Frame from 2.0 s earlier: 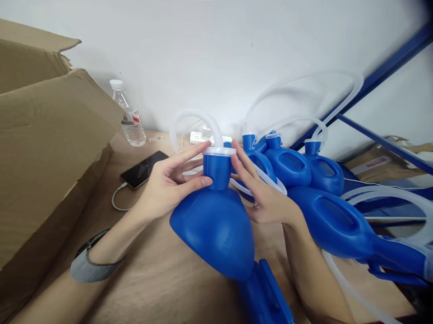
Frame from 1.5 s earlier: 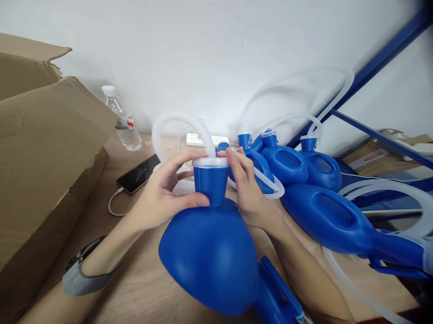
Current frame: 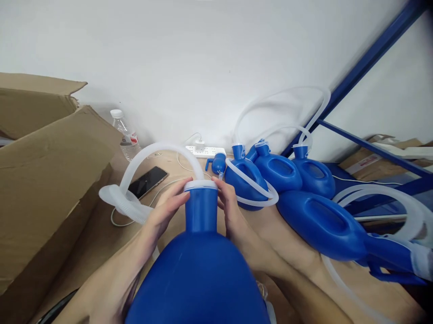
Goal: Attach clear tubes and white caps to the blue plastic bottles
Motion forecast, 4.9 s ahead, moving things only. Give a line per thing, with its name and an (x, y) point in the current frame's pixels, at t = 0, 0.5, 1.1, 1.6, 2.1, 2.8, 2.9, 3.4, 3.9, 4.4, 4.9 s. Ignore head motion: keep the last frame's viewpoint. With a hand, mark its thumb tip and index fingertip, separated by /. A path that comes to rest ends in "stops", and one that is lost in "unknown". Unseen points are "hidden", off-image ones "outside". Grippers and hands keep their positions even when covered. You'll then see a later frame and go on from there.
blue plastic bottle with handle: (200, 277) (208, 274) (187, 293) (189, 286) (203, 275) (222, 319) outside outside outside outside outside
white cap with strap: (201, 185) (208, 188) (200, 212) (200, 220) (201, 225) (221, 278) (221, 283) (233, 304) (229, 252) (230, 266) (234, 272)
coiled clear corrugated tube: (129, 189) (153, 185) (160, 192) (159, 193) (149, 197) (135, 238) (136, 239) (149, 249) (165, 224) (165, 230) (160, 237)
right hand: (190, 245)/(209, 176) (219, 258)/(218, 180) (212, 281)/(209, 200) (217, 291)/(212, 209) (209, 237)/(206, 219) (234, 307)/(232, 267) (235, 317)/(233, 273) outside/(239, 302) (237, 260)/(234, 249) outside/(211, 250) outside/(212, 258)

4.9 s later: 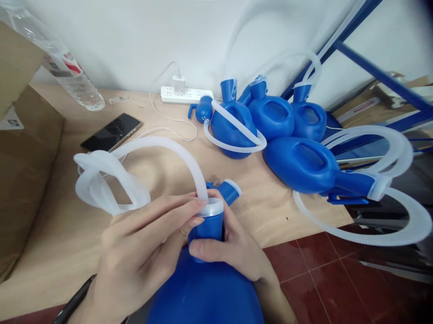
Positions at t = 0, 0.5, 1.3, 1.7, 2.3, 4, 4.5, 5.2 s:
blue plastic bottle with handle: (205, 293) (225, 270) (151, 238) (144, 241) (115, 243) hidden (151, 225) (151, 230)
white cap with strap: (210, 207) (203, 171) (172, 158) (173, 158) (178, 165) (232, 146) (192, 139) (179, 134)
coiled clear corrugated tube: (112, 180) (127, 156) (154, 140) (162, 144) (190, 149) (203, 158) (186, 131) (175, 127)
blue funnel receiver with handle: (227, 192) (232, 183) (240, 170) (250, 163) (256, 160) (265, 153) (250, 156) (245, 157)
left hand: (188, 220)/(207, 205) (180, 176)/(187, 181) (157, 154)/(158, 158) (161, 154)/(160, 158) (180, 188)/(186, 176) unknown
right hand: (184, 263)/(190, 198) (202, 205)/(198, 175) (162, 173)/(172, 165) (184, 170)/(177, 171) (188, 176)/(187, 171) (233, 165)/(252, 147) (200, 154)/(195, 134) (191, 141)/(175, 129)

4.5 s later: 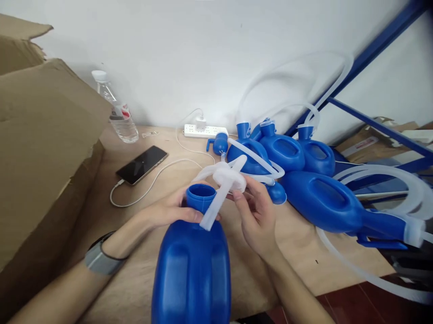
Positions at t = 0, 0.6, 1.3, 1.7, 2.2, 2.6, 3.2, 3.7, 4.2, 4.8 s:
blue plastic bottle with handle: (193, 265) (190, 271) (200, 269) (189, 270) (191, 266) (195, 259) (191, 267) (195, 262) (198, 256) (203, 268)
white cap with strap: (229, 178) (216, 173) (207, 193) (214, 190) (214, 191) (213, 193) (214, 191) (216, 194) (215, 194) (222, 189)
coiled clear corrugated tube: (223, 171) (213, 167) (215, 165) (220, 165) (216, 163) (217, 161) (220, 164) (223, 166) (222, 165) (234, 166)
blue funnel receiver with handle: (275, 193) (270, 193) (264, 192) stops
left hand: (207, 222)/(215, 199) (209, 226)/(214, 214) (213, 218)/(216, 192) (215, 210)/(217, 181) (214, 205)/(217, 185) (215, 204)/(215, 191) (213, 204)/(214, 188) (213, 201)/(219, 191) (214, 201)/(216, 194) (214, 213)/(224, 179)
right hand: (235, 191)/(233, 175) (225, 179)/(215, 169) (204, 226)/(201, 191) (197, 224)/(215, 186) (198, 221)/(214, 189) (198, 218)/(212, 191) (207, 225)/(217, 185) (214, 215)/(217, 192) (215, 209)/(220, 192) (210, 212)/(225, 188)

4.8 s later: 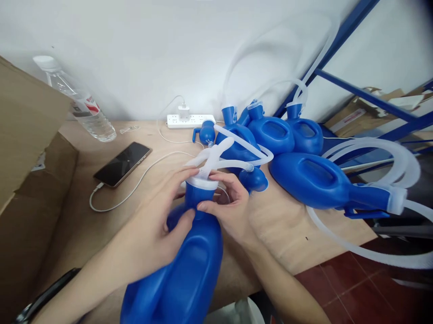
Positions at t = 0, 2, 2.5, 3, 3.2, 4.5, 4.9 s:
blue plastic bottle with handle: (183, 268) (211, 311) outside outside outside outside outside
white cap with strap: (202, 182) (221, 212) (223, 226) (231, 265) (238, 268) (266, 267) (283, 235)
coiled clear corrugated tube: (213, 156) (234, 180) (234, 188) (235, 199) (241, 201) (263, 209) (275, 199)
blue funnel receiver with handle: (253, 179) (272, 179) (273, 182) (264, 191) (268, 191) (281, 192) (287, 187)
left hand: (194, 208)/(203, 171) (211, 259)/(214, 203) (207, 301)/(211, 214) outside/(211, 242) outside/(214, 247) (241, 291)/(226, 217) (175, 317)/(189, 270)
right hand: (190, 208)/(207, 180) (235, 234)/(225, 210) (236, 253)/(221, 218) (266, 308)/(229, 256) (267, 299)/(247, 263) outside/(269, 257) (314, 272)/(284, 231)

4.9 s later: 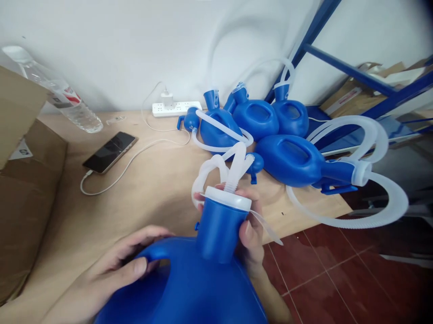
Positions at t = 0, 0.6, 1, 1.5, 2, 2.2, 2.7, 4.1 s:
blue plastic bottle with handle: (189, 283) (106, 265) (109, 234) (112, 211) (110, 200) (107, 203) (125, 196) (135, 199)
white cap with strap: (228, 198) (205, 172) (191, 172) (190, 173) (190, 173) (185, 170) (181, 162) (179, 163)
coiled clear corrugated tube: (225, 169) (228, 163) (223, 166) (209, 199) (214, 213) (215, 213) (211, 221) (188, 222)
blue funnel receiver with handle: (255, 165) (256, 157) (255, 159) (263, 178) (271, 196) (275, 215) (261, 205) (253, 189)
left hand: (142, 265)/(159, 234) (116, 238)/(128, 204) (126, 248)/(134, 207) (118, 234)/(124, 207) (131, 217)/(136, 204) (128, 219)/(136, 207) (125, 201)/(125, 180) (124, 196)/(132, 176)
right hand: (242, 221)/(233, 197) (208, 192)/(196, 155) (212, 193)/(173, 167) (196, 183)/(188, 168) (189, 176)/(204, 178) (178, 170)/(203, 174) (168, 153)/(193, 163) (157, 186)/(165, 154)

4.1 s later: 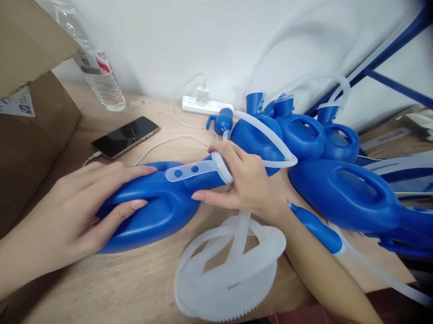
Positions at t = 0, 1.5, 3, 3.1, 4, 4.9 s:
blue plastic bottle with handle: (152, 207) (148, 218) (144, 220) (146, 218) (148, 217) (142, 226)
white cap with strap: (221, 167) (221, 169) (218, 173) (219, 172) (222, 168) (212, 170)
coiled clear corrugated tube: (230, 268) (213, 270) (211, 263) (211, 263) (214, 258) (209, 273)
left hand: (137, 199)/(154, 172) (147, 201)/(163, 168) unknown
right hand: (187, 195)/(202, 152) (198, 178)/(200, 155) (188, 184)/(201, 169) (189, 184)/(201, 169) (193, 189)/(204, 159) (194, 195)/(182, 182)

